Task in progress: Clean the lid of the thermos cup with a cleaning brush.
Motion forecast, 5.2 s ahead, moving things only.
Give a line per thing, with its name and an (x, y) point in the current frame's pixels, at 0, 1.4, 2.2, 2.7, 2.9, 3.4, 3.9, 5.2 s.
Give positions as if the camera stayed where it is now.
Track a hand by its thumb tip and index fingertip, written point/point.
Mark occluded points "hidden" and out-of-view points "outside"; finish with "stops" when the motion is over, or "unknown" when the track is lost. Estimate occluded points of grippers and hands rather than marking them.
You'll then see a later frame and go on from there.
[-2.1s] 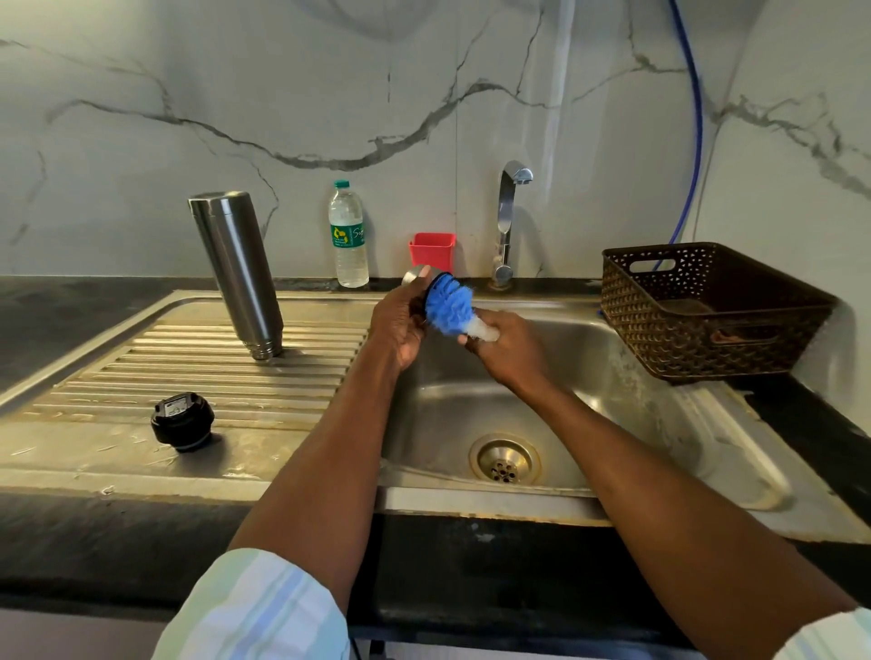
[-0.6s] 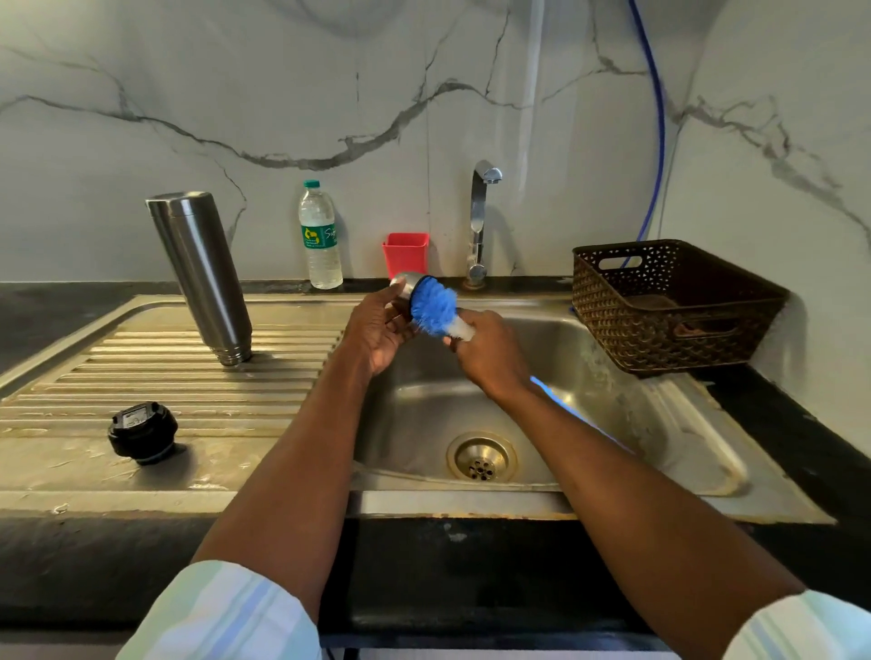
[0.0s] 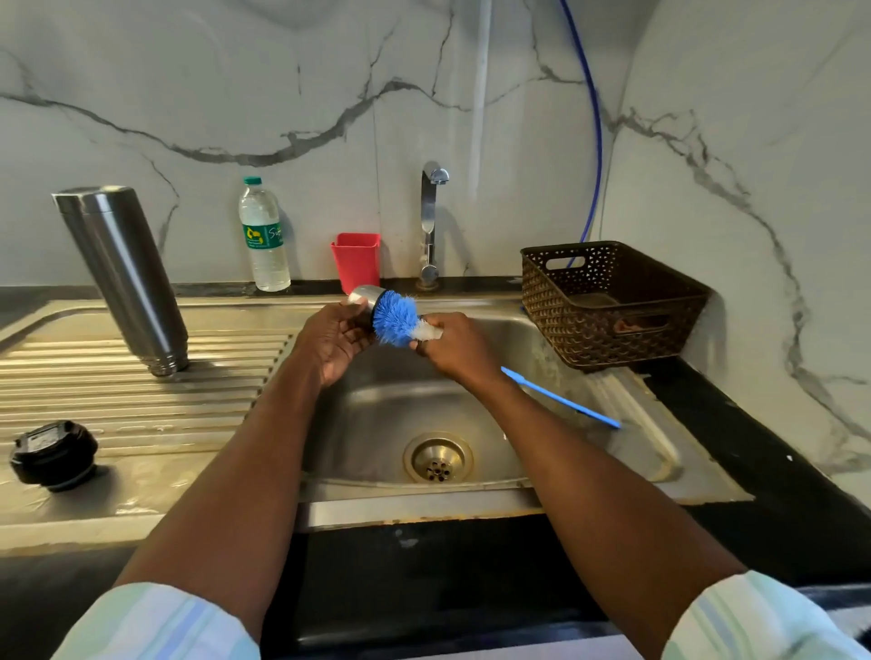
blue and white bottle brush: (423, 329) (415, 308) (422, 308) (401, 309) (416, 307) (397, 309) (413, 289) (424, 309)
steel thermos cup lid: (366, 306) (364, 295) (372, 303) (368, 316) (377, 310) (360, 318) (375, 305) (385, 317)
left hand: (367, 304)/(369, 308) (356, 281)/(373, 284) (361, 276)/(373, 289) (368, 295)/(373, 295) (372, 297)/(381, 296) (369, 305)/(377, 295) (367, 305)/(376, 297) (377, 314)/(383, 305)
right hand: (410, 341)/(417, 347) (400, 314)/(402, 304) (408, 312)/(416, 311) (389, 309)/(399, 302) (405, 305)/(412, 299) (392, 298)/(395, 298) (399, 281)/(404, 295) (411, 295)/(417, 319)

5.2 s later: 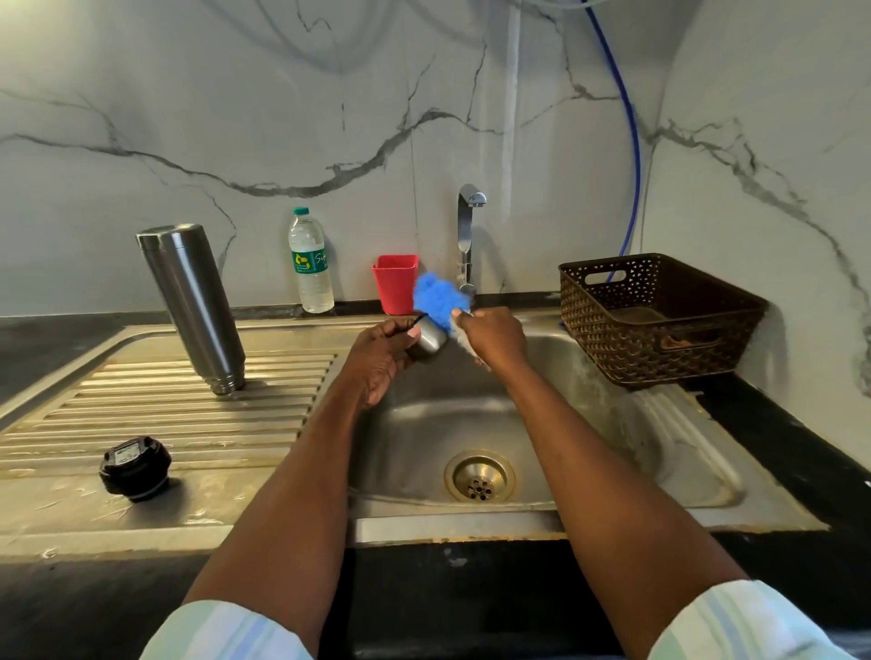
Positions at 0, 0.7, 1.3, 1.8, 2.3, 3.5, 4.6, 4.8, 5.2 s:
blue and white bottle brush: (464, 328) (452, 310) (453, 328) (421, 316) (442, 305) (444, 298) (446, 312) (433, 310) (446, 318)
steel thermos cup lid: (426, 336) (407, 322) (409, 318) (396, 334) (404, 320) (407, 319) (428, 337) (424, 331) (429, 340)
left hand: (418, 334)/(424, 324) (391, 316)/(402, 315) (393, 315)/(398, 315) (391, 317)/(396, 315) (391, 315)/(395, 312) (393, 318)/(399, 314) (423, 336)/(429, 330) (422, 326)/(426, 319) (426, 335)/(431, 335)
right hand: (451, 314)/(457, 337) (440, 295)/(443, 319) (441, 312)/(446, 327) (409, 312)/(414, 317) (426, 303)/(432, 319) (428, 294)/(429, 306) (433, 314)/(448, 315) (429, 308)/(435, 317) (436, 309)/(439, 317)

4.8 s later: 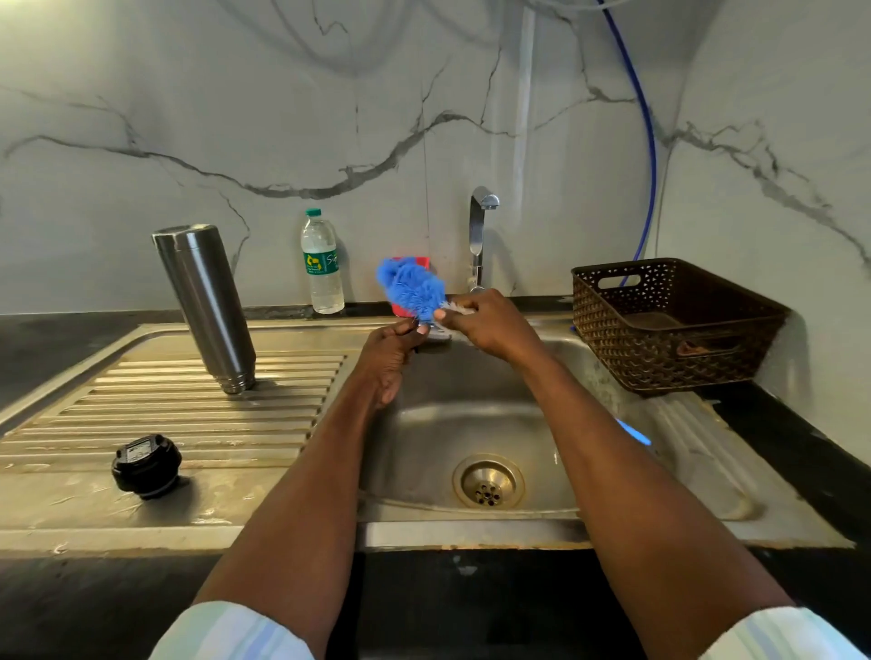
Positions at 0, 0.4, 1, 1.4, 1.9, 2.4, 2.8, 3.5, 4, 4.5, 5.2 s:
blue and white bottle brush: (444, 313) (457, 321) (466, 333) (459, 357) (454, 335) (458, 338) (458, 340) (460, 337) (445, 323) (450, 320) (449, 327)
steel thermos cup lid: (434, 333) (439, 343) (432, 340) (425, 317) (409, 322) (414, 322) (415, 317) (416, 309) (419, 340) stops
left hand: (433, 328)/(437, 322) (436, 337)/(441, 338) (428, 331)/(431, 331) (411, 315)/(416, 313) (400, 308)/(408, 312) (407, 315)/(409, 314) (404, 313)/(401, 310) (404, 322)/(407, 321) (410, 323)/(409, 330) (414, 329)/(416, 327) (415, 329)/(426, 330)
right hand: (440, 310)/(446, 320) (448, 311)/(450, 320) (456, 316)/(459, 326) (449, 337)/(456, 355) (447, 316)/(445, 322) (453, 320)/(452, 330) (452, 319)/(449, 329) (455, 315)/(452, 326) (436, 313)/(437, 322) (438, 317)/(442, 333) (443, 305)/(443, 311)

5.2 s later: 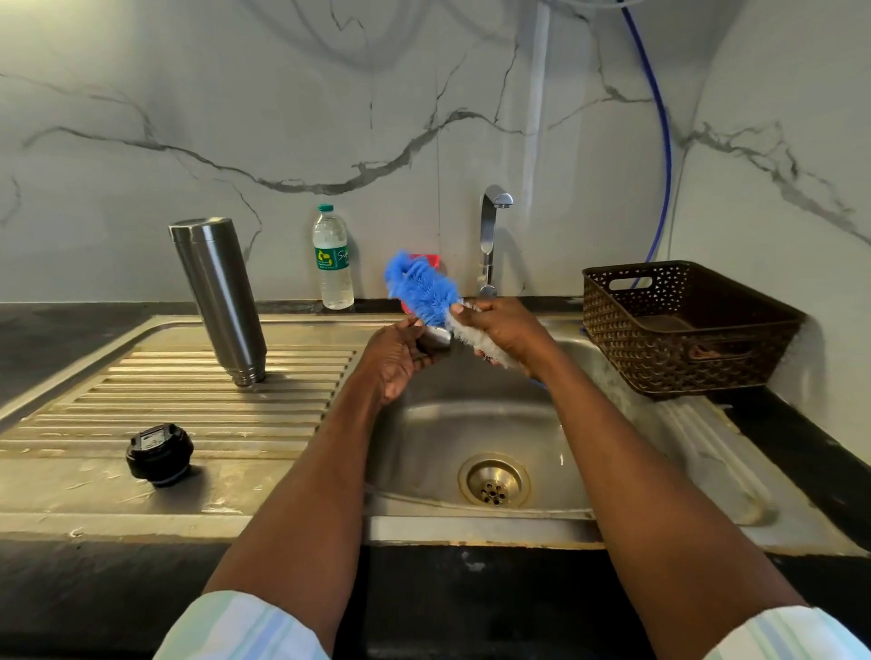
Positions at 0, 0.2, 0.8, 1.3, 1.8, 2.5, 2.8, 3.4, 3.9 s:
blue and white bottle brush: (460, 325) (478, 325) (457, 340) (475, 344) (459, 352) (482, 351) (456, 340) (349, 352) (358, 364)
steel thermos cup lid: (434, 337) (440, 318) (413, 305) (442, 317) (418, 321) (441, 333) (408, 329) (273, 361) (272, 376)
left hand: (425, 326)/(436, 327) (417, 314)/(431, 310) (430, 316)/(414, 306) (434, 329)/(435, 319) (434, 332)/(430, 327) (460, 353)/(424, 323) (431, 354)/(408, 324) (301, 362)/(259, 356) (294, 376)/(252, 373)
right hand: (454, 303)/(454, 308) (471, 306)/(469, 320) (451, 320)/(443, 340) (466, 326)/(467, 335) (458, 337)/(459, 349) (477, 333)/(473, 347) (452, 319)/(441, 337) (335, 330)/(336, 347) (347, 344)/(341, 360)

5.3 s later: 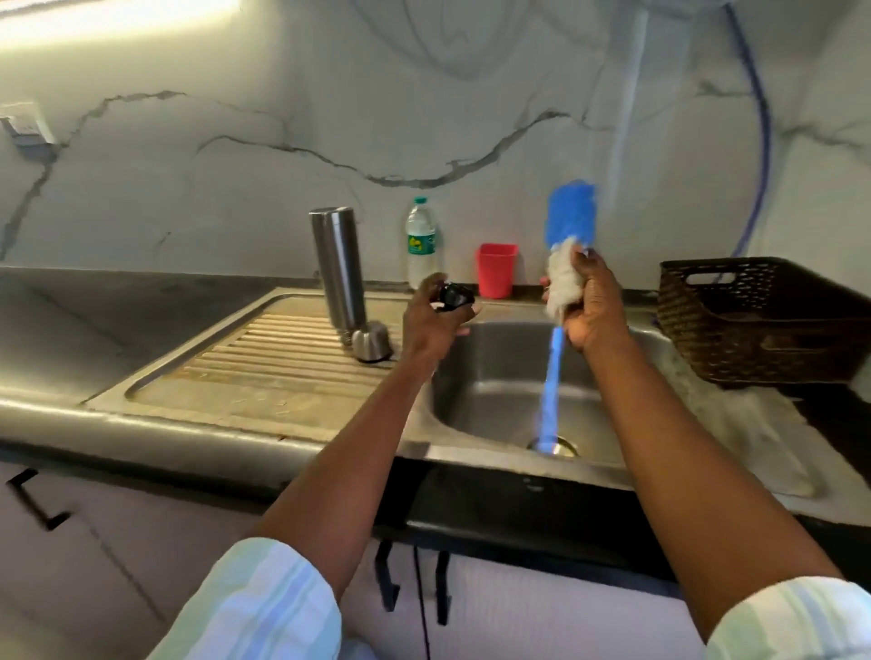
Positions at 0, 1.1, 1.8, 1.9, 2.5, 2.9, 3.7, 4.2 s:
blue and white bottle brush: (565, 269) (531, 306) (533, 308) (518, 311) (522, 311) (528, 301) (514, 308) (509, 305)
black thermos stopper: (453, 298) (496, 299) (495, 297) (495, 312) (498, 310) (493, 301) (493, 312) (493, 315)
left hand: (480, 309)/(448, 285) (482, 286)/(499, 297) (487, 290)/(487, 296) (490, 296)/(490, 300) (495, 296)/(494, 296) (490, 290)/(488, 293) (493, 296)/(498, 294) (490, 293)/(503, 294)
right hand: (561, 241)/(554, 253) (530, 303)/(536, 281) (531, 302)/(537, 282) (520, 304)/(521, 281) (526, 302)/(525, 278) (527, 298)/(528, 273) (516, 301)/(515, 278) (513, 293)/(514, 270)

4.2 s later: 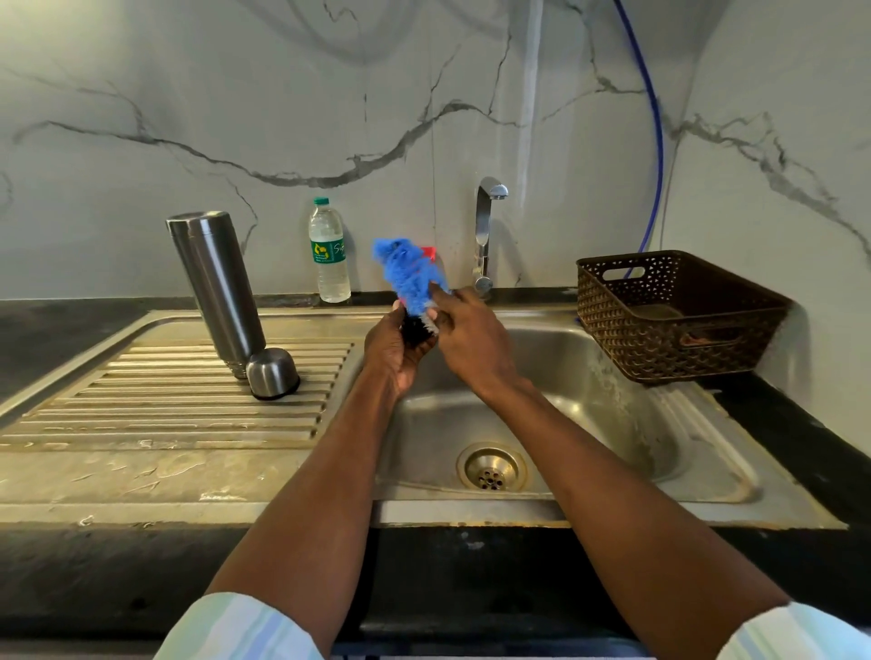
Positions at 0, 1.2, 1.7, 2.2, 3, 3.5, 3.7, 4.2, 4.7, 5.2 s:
blue and white bottle brush: (430, 318) (434, 315) (430, 318) (451, 311) (438, 311) (451, 305) (454, 304) (442, 309) (454, 311) (444, 323)
black thermos stopper: (414, 329) (412, 319) (406, 317) (417, 306) (414, 314) (422, 309) (421, 306) (418, 311) (415, 301) (409, 312)
left hand: (408, 305)/(423, 305) (411, 297)/(420, 295) (399, 293)/(416, 287) (406, 297)/(413, 295) (406, 290)/(420, 290) (415, 303)/(422, 301) (410, 305)/(413, 298) stops
right hand: (434, 305)/(433, 278) (435, 305)/(438, 277) (433, 308)/(433, 280) (451, 302)/(453, 276) (442, 300)/(443, 273) (452, 297)/(455, 275) (457, 298)/(459, 276) (450, 300)/(451, 276) (454, 300)/(456, 281) (448, 310)/(449, 291)

